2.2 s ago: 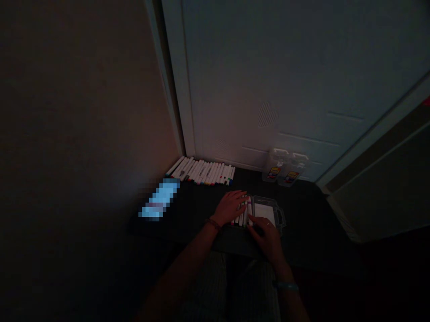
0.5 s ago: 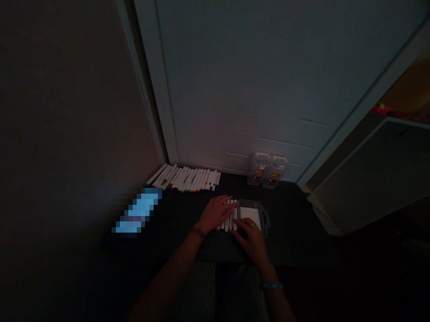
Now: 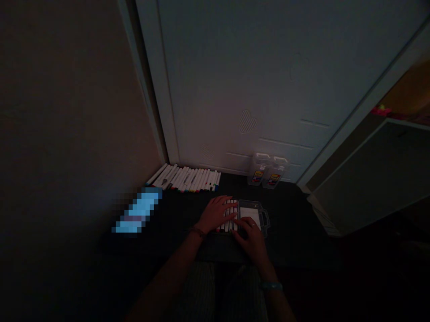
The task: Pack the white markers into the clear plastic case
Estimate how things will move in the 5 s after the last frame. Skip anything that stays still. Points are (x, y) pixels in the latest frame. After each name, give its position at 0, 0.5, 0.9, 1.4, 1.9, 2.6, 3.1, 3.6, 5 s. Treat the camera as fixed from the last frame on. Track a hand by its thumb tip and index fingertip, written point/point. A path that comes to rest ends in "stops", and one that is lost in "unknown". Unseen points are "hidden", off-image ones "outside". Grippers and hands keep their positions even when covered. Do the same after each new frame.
right hand: (236, 231)/(234, 221) (237, 229)/(235, 221) (240, 226)/(239, 216) (240, 227)/(239, 217) (239, 227)/(238, 216) (239, 227)/(240, 213) (239, 227)/(237, 217) (239, 227)/(236, 216) (230, 236)/(229, 220)

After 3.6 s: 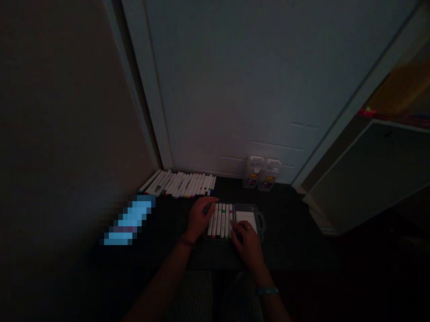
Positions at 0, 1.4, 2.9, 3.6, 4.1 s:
left hand: (214, 205)/(219, 202) (219, 243)/(222, 220) (213, 205)/(217, 197) (210, 193)/(212, 191) (212, 195)/(215, 193)
right hand: (235, 232)/(231, 221) (226, 241)/(225, 225) (220, 251)/(218, 230) (224, 245)/(220, 228) (227, 240)/(224, 227)

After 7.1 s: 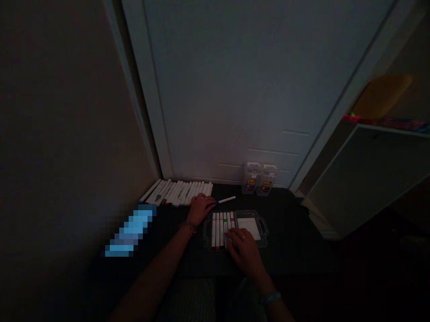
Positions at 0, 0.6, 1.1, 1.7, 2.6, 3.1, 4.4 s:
clear plastic case: (236, 229) (236, 229) (236, 229) (234, 229) (229, 229) (225, 229) (225, 229)
white marker with blue caps: (226, 199) (225, 200) (222, 197) (220, 199) (220, 201) (229, 216) (249, 221)
left hand: (216, 205)/(218, 202) (214, 202)/(216, 199) (209, 198)/(211, 195) (208, 198)/(210, 195) (207, 197)/(211, 195) (214, 204)/(218, 203) (232, 252)/(229, 219)
right hand: (231, 243)/(225, 235) (241, 234)/(239, 227) (243, 233)/(241, 228) (240, 235)/(237, 228) (232, 240)/(230, 229) (231, 240)/(230, 232) (252, 228)/(250, 219)

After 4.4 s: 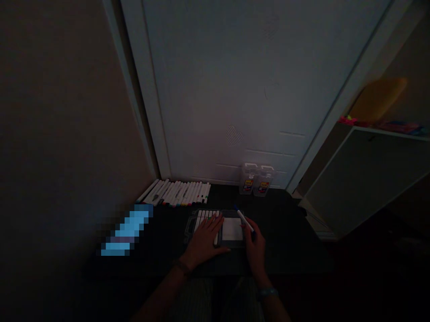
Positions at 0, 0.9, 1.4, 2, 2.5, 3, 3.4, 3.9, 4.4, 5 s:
white marker with blue caps: (245, 221) (240, 224) (238, 221) (229, 221) (230, 225) stops
left hand: (228, 252)/(225, 220) (224, 251)/(223, 222) (224, 220)/(222, 210) (217, 216)/(217, 214) (216, 223)/(216, 224) (217, 224)/(218, 227) (217, 224)/(218, 227) (216, 224)/(219, 222) (217, 224)/(218, 220) (217, 224)/(218, 230)

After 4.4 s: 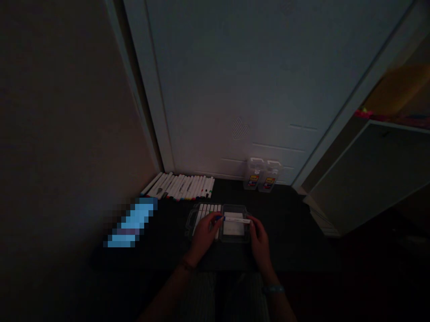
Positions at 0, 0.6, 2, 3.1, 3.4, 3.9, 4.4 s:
left hand: (222, 219)/(223, 215) (222, 219)/(222, 225) (220, 218)/(224, 217) (221, 219)/(223, 216) (221, 218)/(223, 216) (220, 218)/(221, 224) (221, 218)/(222, 215)
right hand: (253, 224)/(249, 217) (253, 224)/(247, 221) (251, 224)/(248, 221) (249, 225)/(246, 222) (249, 224)/(246, 227) (248, 226)/(246, 221) (247, 226)/(244, 222)

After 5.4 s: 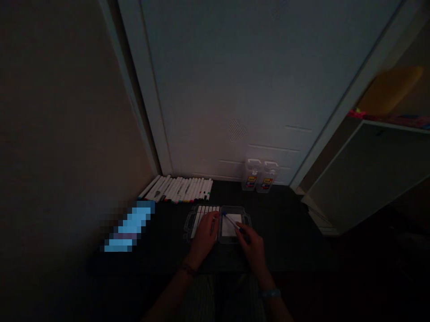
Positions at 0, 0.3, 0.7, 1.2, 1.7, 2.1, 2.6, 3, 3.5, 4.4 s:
white marker with blue caps: (232, 223) (228, 225) (224, 225) stops
right hand: (238, 233)/(236, 224) (230, 242)/(227, 228) (227, 245)/(223, 234) (225, 244)/(222, 235) (227, 242)/(222, 233) stops

